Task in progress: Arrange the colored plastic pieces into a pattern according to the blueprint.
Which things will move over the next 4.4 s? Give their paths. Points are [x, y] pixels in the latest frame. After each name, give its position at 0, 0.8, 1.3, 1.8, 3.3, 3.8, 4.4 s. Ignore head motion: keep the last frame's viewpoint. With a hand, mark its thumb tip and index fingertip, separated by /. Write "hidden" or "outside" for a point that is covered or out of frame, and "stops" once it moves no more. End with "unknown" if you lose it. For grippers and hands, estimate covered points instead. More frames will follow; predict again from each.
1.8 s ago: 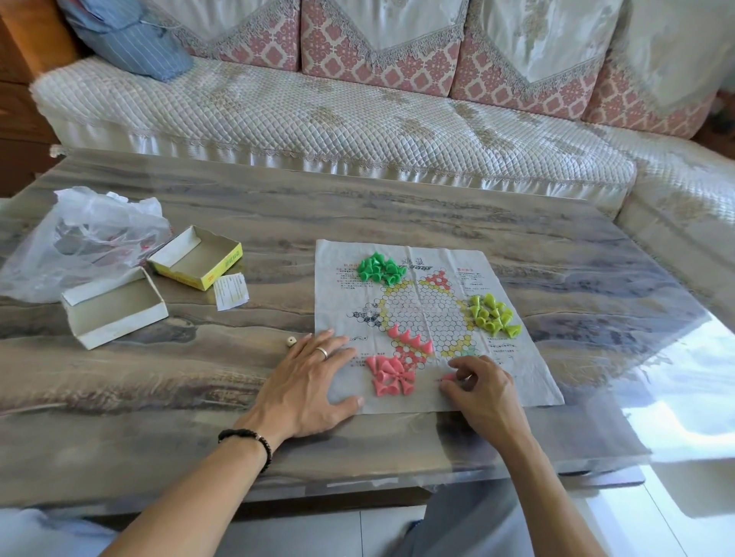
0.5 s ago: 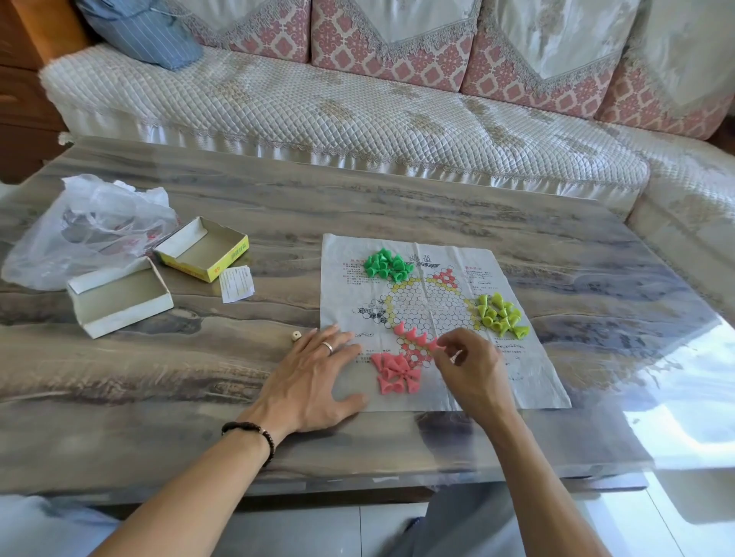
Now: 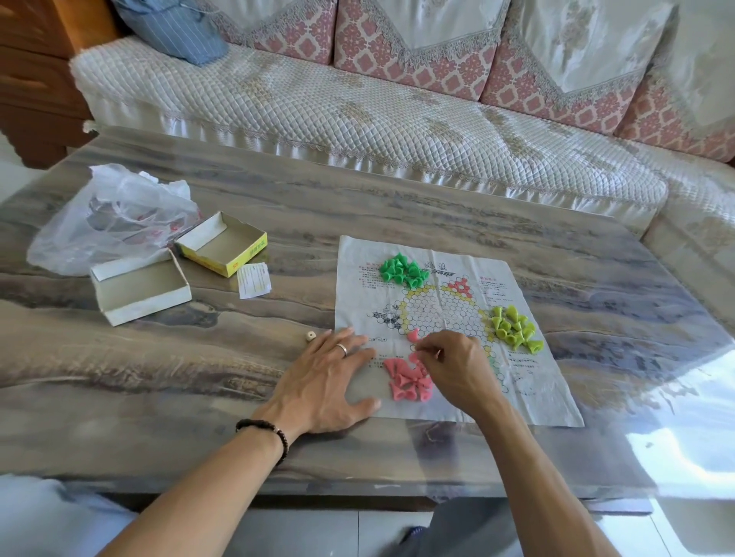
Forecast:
pink cone game piece: hidden hidden [427, 371] [427, 354] hidden [426, 354] [426, 354]
pink cone game piece: hidden hidden hidden hidden [417, 365] [444, 362] [438, 362]
right hand: [422, 351]/[415, 350] [421, 354]/[413, 351] [417, 373]/[414, 371] [435, 354]/[430, 353] [415, 361]/[410, 358] [453, 356]/[448, 359] [444, 355]/[442, 353]

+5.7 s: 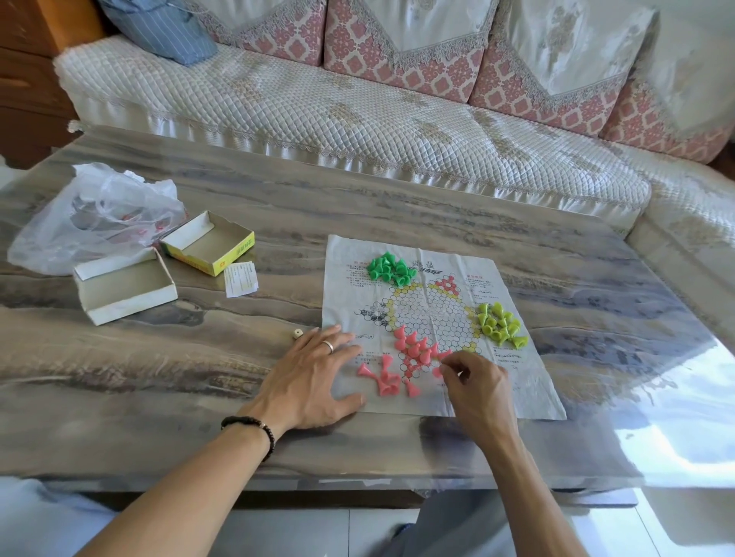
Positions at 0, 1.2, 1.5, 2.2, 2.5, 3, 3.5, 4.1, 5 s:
pink cone game piece: [412, 389] [423, 381] [434, 382] [407, 358] stops
pink cone game piece: [386, 361] [386, 361] [386, 361] [386, 361] [386, 361] [388, 360] [417, 357] [418, 369] hidden
right hand: [443, 367]/[439, 368] [422, 381]/[408, 368] [423, 381]/[419, 373] [414, 350]/[406, 350] [407, 349]/[403, 348] [385, 360]/[389, 357] [423, 342]/[425, 346] [425, 372]/[422, 368] [388, 374]/[388, 366]

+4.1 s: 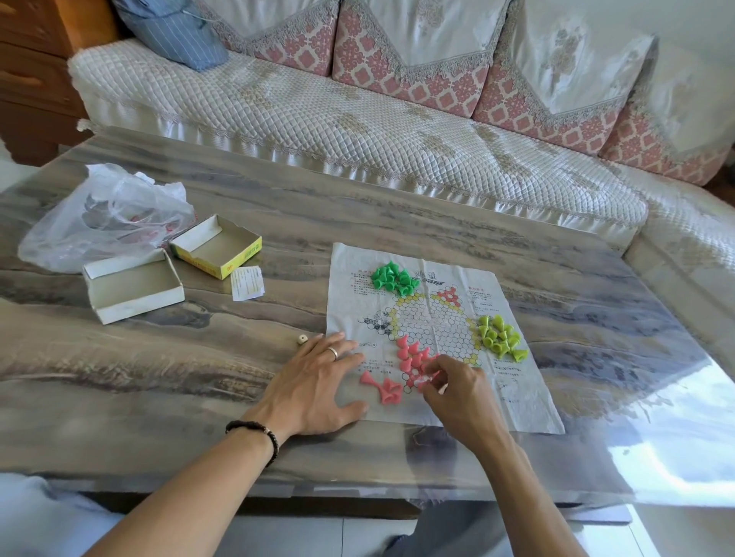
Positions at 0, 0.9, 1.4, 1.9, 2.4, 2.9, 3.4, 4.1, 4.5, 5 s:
pink cone game piece: [388, 385] [390, 384] [409, 375] [431, 391] [429, 378] hidden hidden hidden hidden hidden
pink cone game piece: [395, 395] [395, 395] [395, 395] [395, 395] [395, 395] [398, 391] [417, 394] [407, 378] stops
right hand: [428, 381]/[424, 377] [390, 382]/[391, 374] [406, 372]/[408, 376] [431, 388]/[432, 388] [432, 376]/[435, 372] [400, 391]/[391, 382] [422, 397]/[426, 410] [416, 373]/[413, 379] [412, 374]/[409, 371] [361, 368]/[363, 370]

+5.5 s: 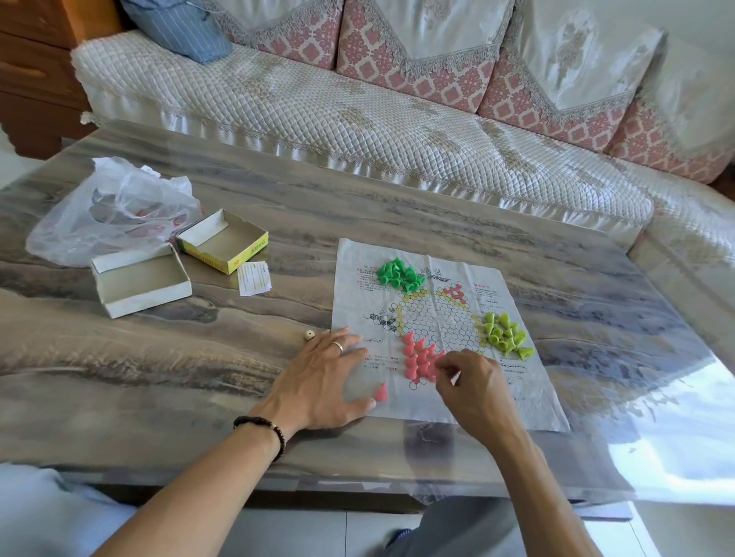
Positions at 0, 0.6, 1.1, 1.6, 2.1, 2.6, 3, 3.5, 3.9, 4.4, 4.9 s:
pink cone game piece: [380, 393] [380, 393] [380, 393] [384, 396] [417, 391] stops
yellow-green cone game piece: hidden hidden hidden hidden hidden hidden hidden [507, 318] [505, 317] [487, 314] [472, 311]
left hand: [380, 395]/[370, 341] [382, 396]/[369, 341] [382, 396]/[369, 341] [381, 398]/[370, 340] [380, 397]/[370, 339] [378, 396]/[369, 339] [378, 386]/[369, 341] [403, 347]/[395, 325] [392, 338]/[378, 322] [397, 341]/[383, 313] [396, 347]/[384, 310]
right hand: [438, 370]/[434, 375] [441, 380]/[434, 383] [428, 379]/[427, 381] [392, 393]/[383, 393] [429, 392]/[423, 396] [422, 382]/[421, 386] [421, 379]/[424, 378] [476, 355]/[475, 359] [508, 318]/[497, 313] [498, 297]/[489, 297] [484, 307]/[471, 309]

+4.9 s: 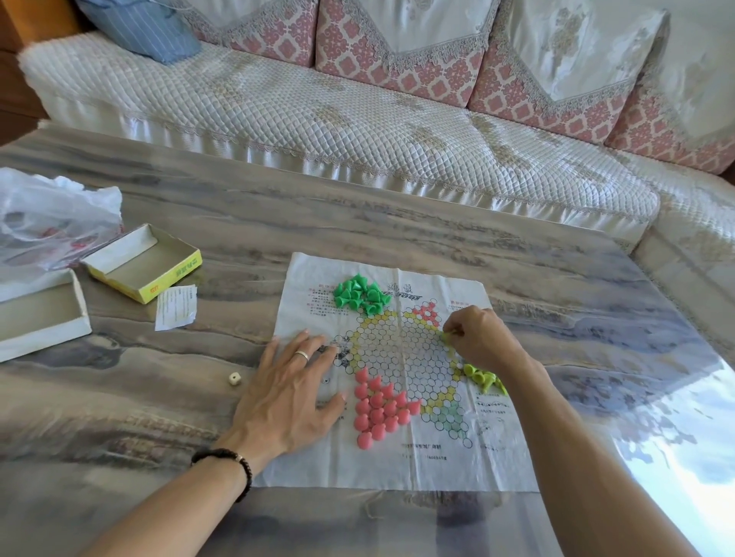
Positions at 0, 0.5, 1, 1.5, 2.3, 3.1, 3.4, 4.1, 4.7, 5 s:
yellow-green cone game piece: hidden hidden [469, 364] [463, 346] [446, 347] stops
yellow-green cone game piece: hidden hidden hidden hidden hidden [470, 331] [462, 350] [451, 359] stops
left hand: [342, 391]/[335, 341] [335, 394]/[335, 338] [337, 394]/[335, 335] [325, 390]/[320, 338] [320, 390]/[307, 348] [321, 396]/[309, 345] stops
right hand: [459, 331]/[445, 332] [470, 324]/[461, 319] [485, 366]/[466, 373] [461, 337]/[465, 336] [471, 332]/[464, 324] [469, 329]/[471, 315] [472, 350]/[460, 349] [449, 355]/[453, 358] [487, 374]/[471, 371] [473, 370]/[465, 371]

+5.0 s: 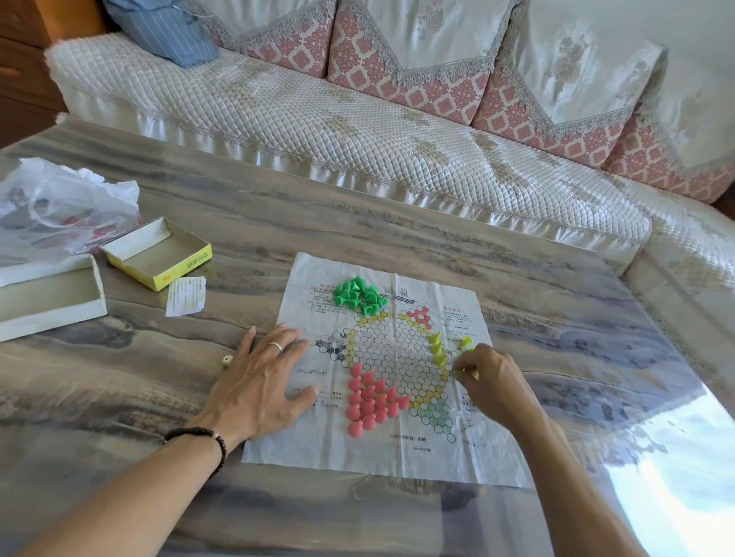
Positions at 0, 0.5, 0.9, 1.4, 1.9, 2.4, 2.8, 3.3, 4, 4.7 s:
yellow-green cone game piece: [463, 371] [448, 373] [442, 371] stops
yellow-green cone game piece: hidden [479, 410] [479, 410] [479, 410] [479, 398] [446, 382] stops
yellow-green cone game piece: [466, 342] [466, 342] [466, 342] [466, 342] [466, 342] [466, 342] [466, 342] [465, 342] [455, 341] [446, 347]
right hand: [460, 371]/[453, 371] [446, 374]/[453, 376] [447, 370]/[449, 372] [470, 365]/[466, 364] [482, 397]/[471, 405] [446, 382]/[446, 384] [455, 377]/[453, 369] [463, 339]/[463, 341] [461, 340]/[452, 339] [475, 351]/[461, 344]

